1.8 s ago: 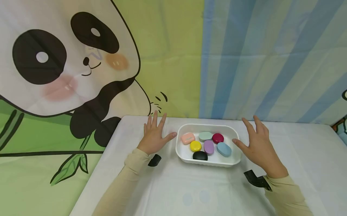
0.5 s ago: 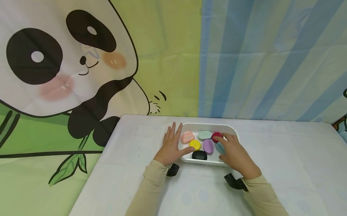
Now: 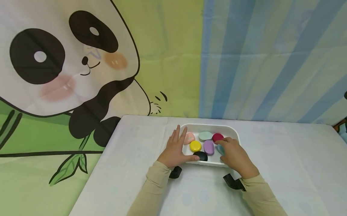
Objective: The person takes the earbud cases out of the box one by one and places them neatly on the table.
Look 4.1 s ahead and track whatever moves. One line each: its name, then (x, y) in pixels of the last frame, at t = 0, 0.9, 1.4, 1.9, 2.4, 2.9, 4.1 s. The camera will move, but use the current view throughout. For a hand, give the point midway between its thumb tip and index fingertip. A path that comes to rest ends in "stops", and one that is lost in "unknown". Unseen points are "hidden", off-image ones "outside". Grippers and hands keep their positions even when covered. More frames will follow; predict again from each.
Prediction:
light blue earbud case: (221, 149) (220, 149) (221, 147) (226, 141) (233, 137) (241, 135) (248, 136)
right hand: (218, 151) (219, 150) (219, 147) (223, 141) (230, 137) (239, 135) (247, 135)

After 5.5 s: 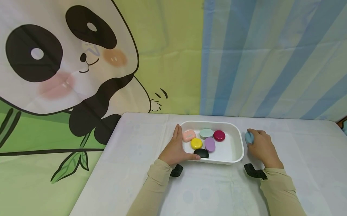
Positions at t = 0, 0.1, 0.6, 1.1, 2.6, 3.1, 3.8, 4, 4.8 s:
right hand: (249, 137) (249, 136) (248, 132) (242, 130) (207, 141) (205, 144) (205, 144) (206, 145) (208, 142)

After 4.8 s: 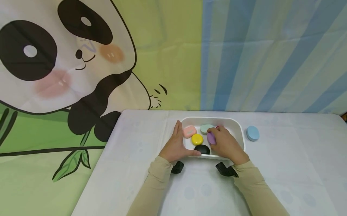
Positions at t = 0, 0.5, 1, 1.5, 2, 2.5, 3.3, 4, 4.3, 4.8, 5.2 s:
purple earbud case: (211, 138) (217, 135) (225, 131) (235, 130) (245, 130) (256, 128) (267, 128) (267, 132) stops
right hand: (208, 139) (214, 134) (222, 131) (232, 129) (244, 129) (254, 127) (266, 126) (267, 131) (266, 132) (266, 131) (263, 126)

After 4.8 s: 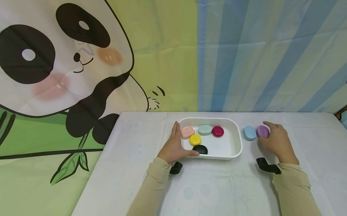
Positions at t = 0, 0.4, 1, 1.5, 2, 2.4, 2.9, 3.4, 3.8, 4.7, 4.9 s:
mint green earbud case: (205, 129) (205, 129) (205, 129) (205, 129) (205, 129) (205, 129) (203, 130) (203, 133) (204, 134) (210, 133) (213, 132)
right hand: (262, 130) (259, 126) (239, 126) (219, 129) (208, 130) (204, 132) (203, 132) (206, 133) (204, 136) (211, 136) (212, 135)

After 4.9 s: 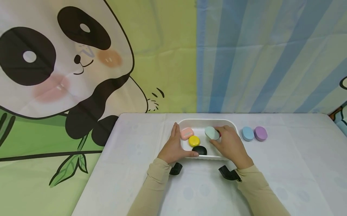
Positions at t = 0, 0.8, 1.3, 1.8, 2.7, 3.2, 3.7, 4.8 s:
mint green earbud case: (212, 133) (226, 127) (242, 125) (257, 122) (273, 126) (274, 128) stops
right hand: (212, 136) (227, 130) (242, 129) (257, 126) (274, 129) (275, 130) (276, 133) (276, 134)

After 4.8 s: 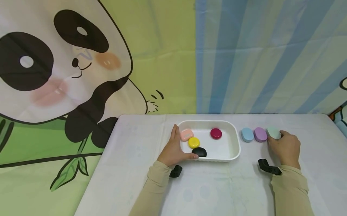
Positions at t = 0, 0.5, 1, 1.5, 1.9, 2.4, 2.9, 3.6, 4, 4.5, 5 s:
dark red earbud case: (216, 133) (216, 133) (216, 133) (216, 133) (216, 133) (214, 133) (214, 133) (216, 133) (219, 131) (225, 132) (233, 134)
right hand: (275, 135) (276, 132) (265, 126) (244, 127) (222, 131) (214, 134) (215, 134) (215, 132) (219, 131) (225, 132) (233, 135)

